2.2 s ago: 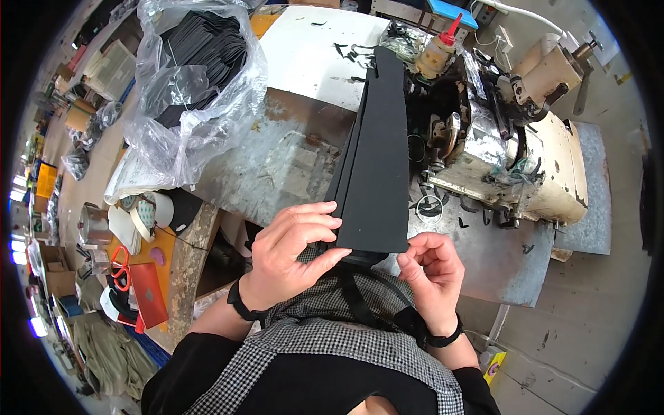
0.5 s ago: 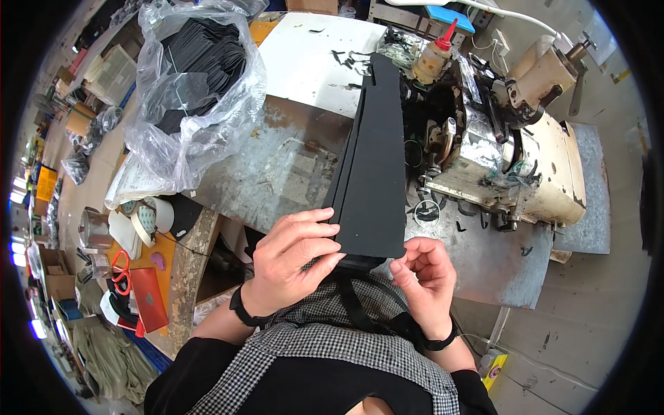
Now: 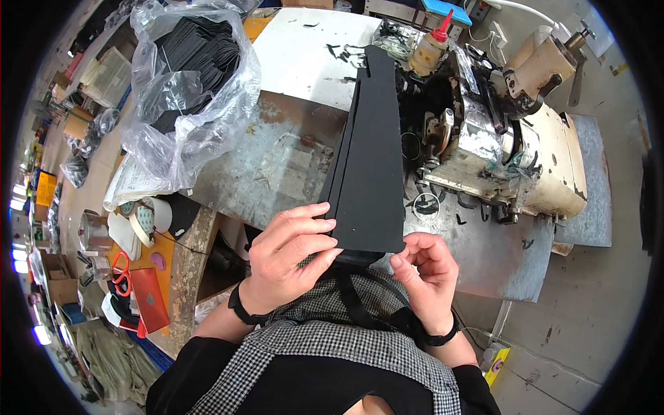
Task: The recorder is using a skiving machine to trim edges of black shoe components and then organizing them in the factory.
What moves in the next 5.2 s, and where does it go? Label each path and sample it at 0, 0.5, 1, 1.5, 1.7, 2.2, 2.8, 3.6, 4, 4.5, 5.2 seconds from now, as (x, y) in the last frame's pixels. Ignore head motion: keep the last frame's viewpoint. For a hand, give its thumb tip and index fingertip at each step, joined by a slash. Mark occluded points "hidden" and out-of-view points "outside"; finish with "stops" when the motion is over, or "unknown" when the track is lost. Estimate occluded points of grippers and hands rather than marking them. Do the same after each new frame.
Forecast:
long tapered black shoe component: (376, 164) (375, 165) (376, 165) (381, 165) (343, 220) (290, 313) (269, 259) (172, 277) (145, 351) (171, 391) (194, 381)
right hand: (390, 262)/(403, 241) (393, 260)/(402, 242) (393, 259)/(402, 242) (400, 256)/(408, 246) (384, 323)/(390, 320) (350, 305)/(362, 287) (329, 238)/(326, 218) (178, 278)/(170, 255) (113, 353)/(107, 345) (143, 370)/(138, 367) (389, 372)/(398, 359)

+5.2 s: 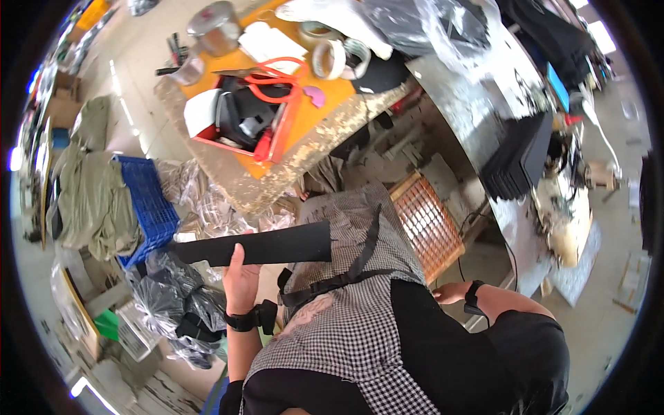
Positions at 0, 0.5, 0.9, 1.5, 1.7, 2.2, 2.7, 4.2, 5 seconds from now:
long tapered black shoe component: (259, 248) (213, 265) (197, 290) (179, 289) (164, 293) (125, 304) (92, 242) (103, 53) (110, 37)
left hand: (237, 246)/(242, 232) (184, 267)/(189, 252) (170, 292)/(176, 278) (163, 294)/(165, 282) (151, 297)/(151, 286) (116, 307)/(115, 300) (85, 244)/(86, 239) (100, 44)/(108, 36) (100, 35)/(105, 32)
right hand: (427, 303)/(427, 299) (462, 298)/(460, 303) (465, 324)/(465, 315) (462, 268)/(469, 265) (443, 243)/(451, 238) (364, 203)/(374, 196) (257, 101)/(266, 97) (233, 257)/(236, 265) (122, 48)/(125, 46)

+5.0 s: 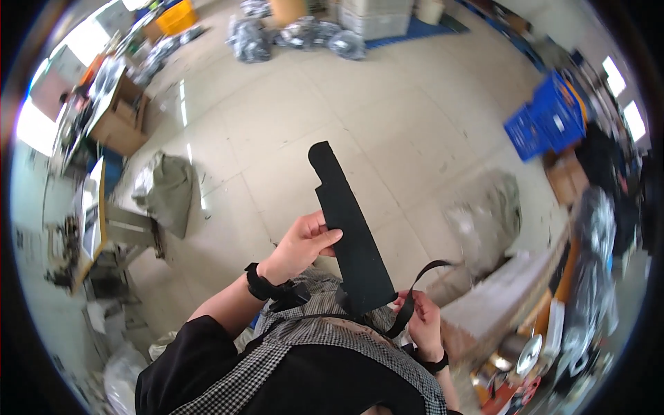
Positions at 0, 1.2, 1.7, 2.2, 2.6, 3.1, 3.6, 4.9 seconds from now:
long tapered black shoe component: (351, 233) (158, 79) (135, 71) (111, 90) (94, 100) (85, 105) stops
left hand: (341, 231)/(350, 223) (152, 82)/(151, 84) (130, 75)/(129, 76) (107, 94)/(104, 101) (90, 104)/(86, 110) (82, 108)/(86, 102) stops
right hand: (406, 305)/(406, 296) (182, 61)/(184, 62) (153, 58)/(153, 58) (123, 76)/(123, 79) (103, 89)/(102, 91) (92, 98)/(92, 100) (84, 106)/(82, 108) (85, 107)/(84, 108)

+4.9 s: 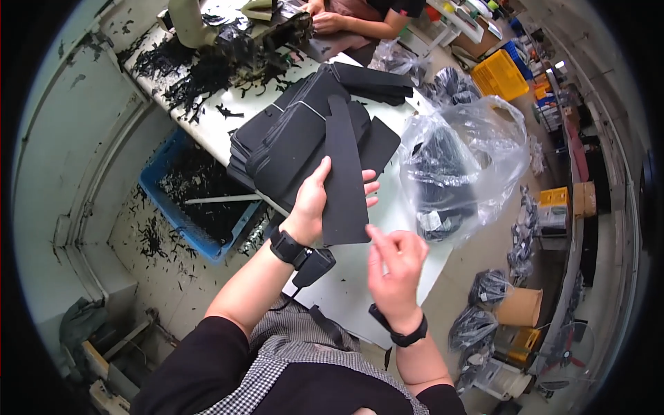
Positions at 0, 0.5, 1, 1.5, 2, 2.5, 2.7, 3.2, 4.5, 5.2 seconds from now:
long tapered black shoe component: (344, 178) (344, 184) (344, 189) (335, 205) (324, 206) (337, 214) (339, 213) (367, 263) (453, 411) (489, 391)
left hand: (328, 159)/(369, 171) (325, 167)/(365, 174) (328, 175)/(363, 188) (322, 202)/(348, 210) (317, 198)/(341, 206) (324, 204)/(345, 212) (326, 192)/(345, 203) (370, 250)/(379, 244) (453, 411)/(451, 409) (487, 392)/(479, 397)
right hand: (370, 255)/(366, 231) (355, 272)/(352, 250) (379, 221)/(380, 204) (351, 199)/(348, 206) (342, 196)/(340, 203) (348, 202)/(346, 209) (354, 191)/(351, 201) (393, 253)/(388, 257) outside (473, 399)/(483, 400)

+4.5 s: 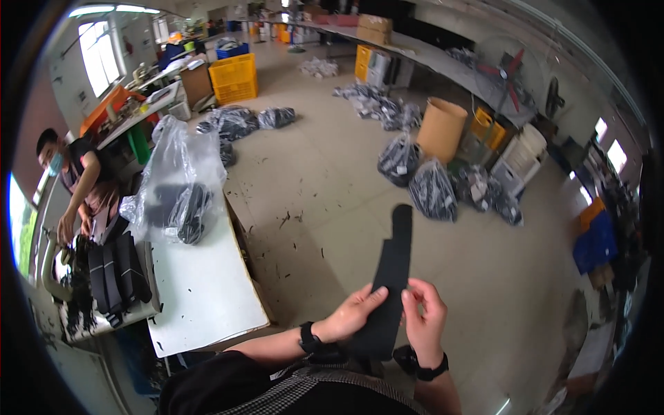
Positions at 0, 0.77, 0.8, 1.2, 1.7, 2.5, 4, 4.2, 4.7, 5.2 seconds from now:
long tapered black shoe component: (389, 288) (456, 199) (465, 201) (526, 229) (569, 273) (596, 348) hidden hidden hidden hidden
left hand: (382, 290)/(396, 287) (454, 203)/(464, 216) (459, 200)/(469, 215) (526, 237)/(524, 240) (580, 251)/(579, 257) (604, 325)/(602, 330) unknown
right hand: (406, 293)/(410, 284) (449, 231)/(466, 212) (451, 229)/(469, 211) (519, 259)/(524, 249) (559, 292)/(560, 290) (593, 364)/(591, 365) unknown

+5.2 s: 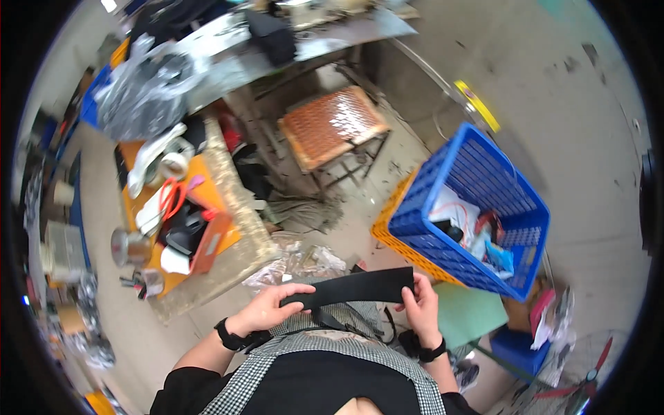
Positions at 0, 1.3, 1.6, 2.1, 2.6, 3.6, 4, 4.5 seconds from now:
long tapered black shoe component: (355, 288) (428, 161) (459, 165) (459, 168) (460, 170) (405, 80) (387, 50) (378, 14)
left hand: (300, 306)/(313, 291) (343, 127)/(339, 125) (319, 143)/(309, 137) (313, 139)/(307, 142) (314, 102)/(304, 100) (304, 112)/(302, 114) (261, 46)/(260, 46) (280, 84)/(272, 64)
right hand: (404, 289)/(405, 275) (456, 179)/(455, 178) (474, 180)/(473, 183) (476, 199)/(475, 198) (462, 188)/(463, 187) (423, 84)/(424, 84) (409, 40)/(406, 40) outside

